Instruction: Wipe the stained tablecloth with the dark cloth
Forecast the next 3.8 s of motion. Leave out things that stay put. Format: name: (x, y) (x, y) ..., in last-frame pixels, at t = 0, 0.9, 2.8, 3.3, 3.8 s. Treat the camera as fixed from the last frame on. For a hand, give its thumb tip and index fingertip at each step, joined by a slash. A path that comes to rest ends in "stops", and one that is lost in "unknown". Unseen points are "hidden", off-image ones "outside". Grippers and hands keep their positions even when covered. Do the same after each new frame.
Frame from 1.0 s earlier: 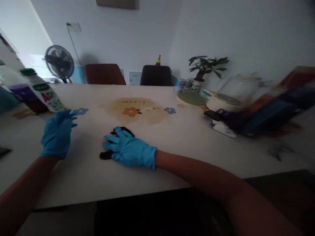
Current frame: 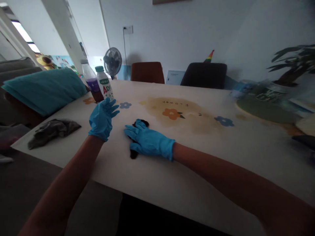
dark cloth: (137, 136) (140, 140) hidden (169, 162) (158, 175)
left hand: (103, 101)/(109, 100) (100, 104)/(106, 101) (95, 105)/(95, 105) (96, 105)/(95, 105) (99, 105)/(100, 102)

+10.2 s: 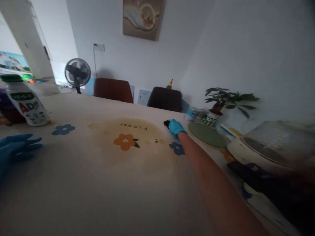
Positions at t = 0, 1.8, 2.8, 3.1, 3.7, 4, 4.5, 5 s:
dark cloth: (168, 124) (102, 112) (76, 158) (90, 173) (108, 172) (105, 181) (100, 195) hidden
right hand: (163, 126)/(166, 122) (96, 110)/(96, 109) (69, 164)/(82, 162) (86, 174)/(96, 175) (106, 167)/(102, 162) unknown

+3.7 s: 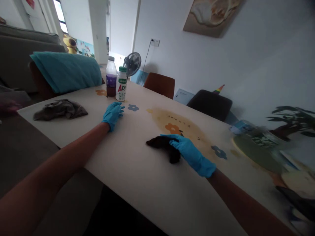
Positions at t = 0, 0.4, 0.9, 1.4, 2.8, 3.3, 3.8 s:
dark cloth: (165, 146) (163, 150) (159, 157) hidden hidden (168, 164) (131, 115)
left hand: (122, 105)/(121, 104) (121, 106)/(121, 104) (119, 106)/(120, 103) (95, 95)/(95, 89) (114, 91)/(123, 99) (103, 91)/(107, 93) (98, 96)/(101, 95)

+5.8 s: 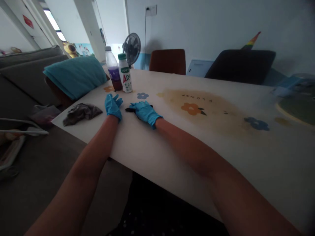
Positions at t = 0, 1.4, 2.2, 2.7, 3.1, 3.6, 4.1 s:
dark cloth: (136, 109) (217, 132) (167, 126) (232, 155) (183, 139) (148, 108) (156, 126)
right hand: (136, 109)/(130, 107) (211, 132)/(204, 123) (162, 131)/(154, 122) (224, 159)/(212, 142) (179, 145)/(168, 136) (146, 110)/(141, 106) (156, 130)/(145, 125)

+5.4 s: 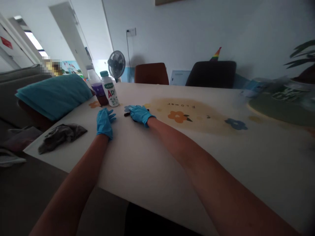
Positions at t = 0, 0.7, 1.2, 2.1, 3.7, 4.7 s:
dark cloth: (131, 113) (162, 147) (191, 154) (245, 143) (250, 159) (194, 125)
right hand: (132, 114)/(127, 110) (162, 153)/(148, 152) (240, 130)/(220, 137) outside (243, 148)/(236, 135) (248, 147)/(240, 135)

